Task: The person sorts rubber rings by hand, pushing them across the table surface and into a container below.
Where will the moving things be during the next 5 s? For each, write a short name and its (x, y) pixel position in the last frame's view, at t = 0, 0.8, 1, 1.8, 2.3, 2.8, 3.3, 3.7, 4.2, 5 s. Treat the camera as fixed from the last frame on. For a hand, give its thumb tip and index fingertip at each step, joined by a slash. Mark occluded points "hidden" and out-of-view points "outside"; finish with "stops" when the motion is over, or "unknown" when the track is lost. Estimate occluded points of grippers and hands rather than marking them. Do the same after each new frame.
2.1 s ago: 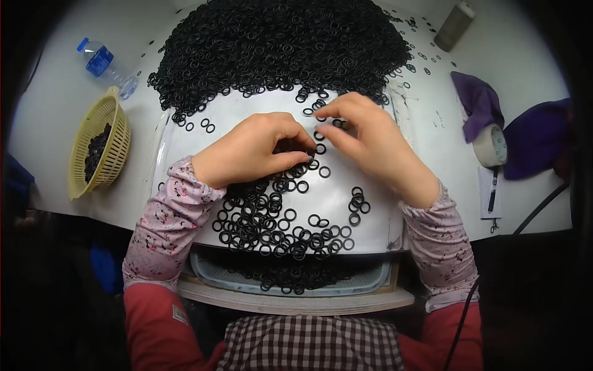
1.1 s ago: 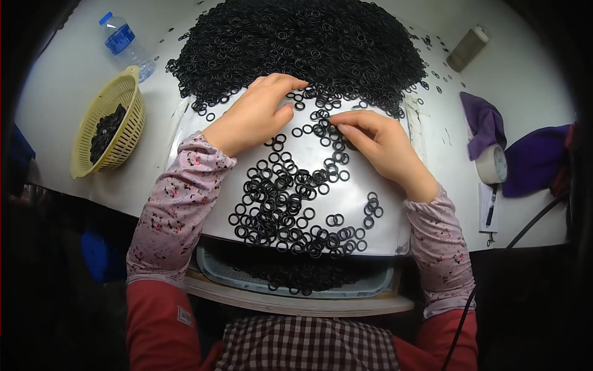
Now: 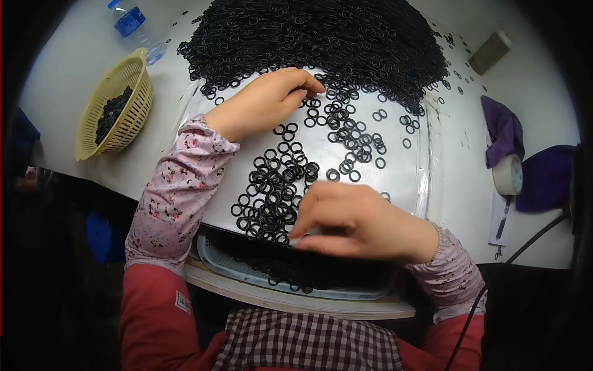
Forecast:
bunch of black rubber rings: (352, 134) (339, 149) (342, 160) (339, 170) (339, 170) (312, 209) (290, 210) stops
left hand: (303, 92)/(317, 88) (318, 128)/(312, 143) (326, 123)/(327, 117) (312, 104)/(330, 89) (315, 116)/(319, 101) (319, 165)/(316, 170) (312, 119)/(332, 96) (310, 145)/(309, 134) (310, 119)/(305, 115) (335, 141)/(331, 131)
right hand: (307, 247)/(296, 230) (356, 151)/(354, 138) (356, 151)/(354, 143) (343, 142)/(341, 137) (357, 151)/(363, 141) (325, 227)/(322, 215) (354, 104)/(350, 92) (354, 118)/(356, 113) (344, 206)/(346, 192) (360, 107)/(364, 103)

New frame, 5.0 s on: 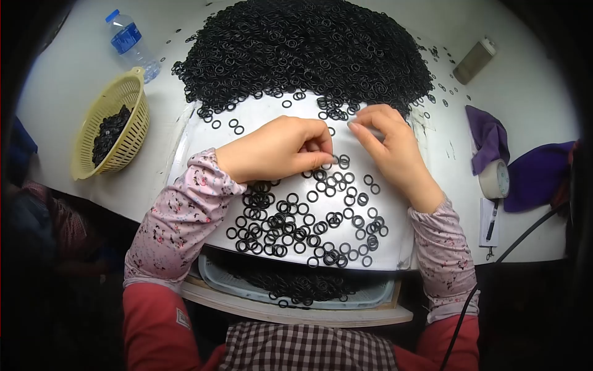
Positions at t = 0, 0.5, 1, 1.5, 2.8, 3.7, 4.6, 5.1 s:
bunch of black rubber rings: hidden hidden hidden hidden hidden (312, 136) (318, 173) (315, 173)
left hand: (329, 163)/(324, 154) (292, 106)/(289, 95) (283, 109)/(277, 109) (276, 115)/(267, 110) (226, 122)/(206, 91) (205, 175)/(185, 144) (293, 185)/(298, 168) (289, 130)/(287, 122)
right hand: (351, 129)/(355, 125) (328, 126)/(330, 114) (341, 135)/(346, 124) (297, 209)/(307, 202) (339, 143)/(334, 127) (305, 196)/(317, 186) (325, 177)/(328, 169) (330, 162)/(337, 157)

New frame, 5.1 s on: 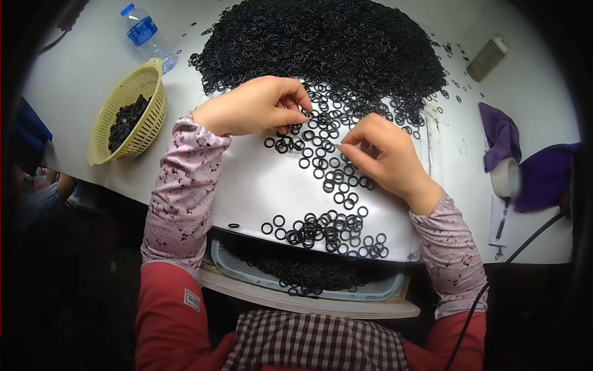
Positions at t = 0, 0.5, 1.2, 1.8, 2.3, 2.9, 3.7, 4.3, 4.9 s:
bunch of black rubber rings: (329, 230) (294, 231) hidden hidden hidden hidden hidden hidden hidden
bunch of black rubber rings: (329, 160) (301, 138) (311, 148) (339, 229) stops
left hand: (304, 119)/(303, 112) (312, 70)/(302, 63) (365, 358)/(399, 321) outside/(332, 362) (246, 368)/(334, 325) (300, 327)/(367, 276) (307, 125)/(298, 136) (309, 111)/(306, 116) (304, 117)/(310, 126)
right hand: (343, 150)/(351, 146) (308, 230)/(321, 221) (320, 192)/(307, 164) (288, 162)/(282, 141) (315, 165)/(310, 143) (330, 139)/(325, 122) (315, 167)/(321, 157) (346, 130)/(347, 125) (334, 152)/(337, 147)

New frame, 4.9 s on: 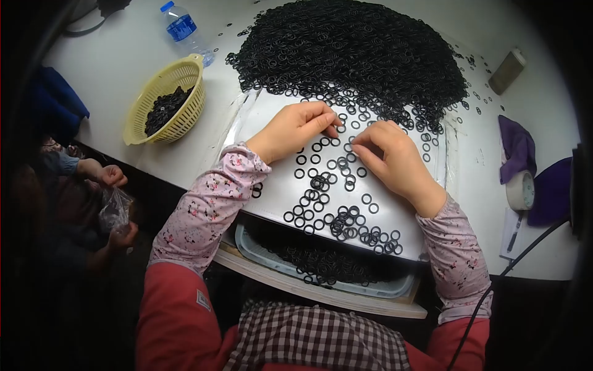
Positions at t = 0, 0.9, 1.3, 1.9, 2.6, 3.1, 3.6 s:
left hand: (332, 117)/(337, 126) (293, 273)/(297, 263) (170, 224)/(166, 219) (151, 207)/(147, 201) unknown
right hand: (357, 151)/(361, 147) (336, 259)/(340, 255) (325, 276)/(324, 275) (324, 278)/(322, 274) (317, 304)/(318, 294) (331, 310)/(330, 299) unknown

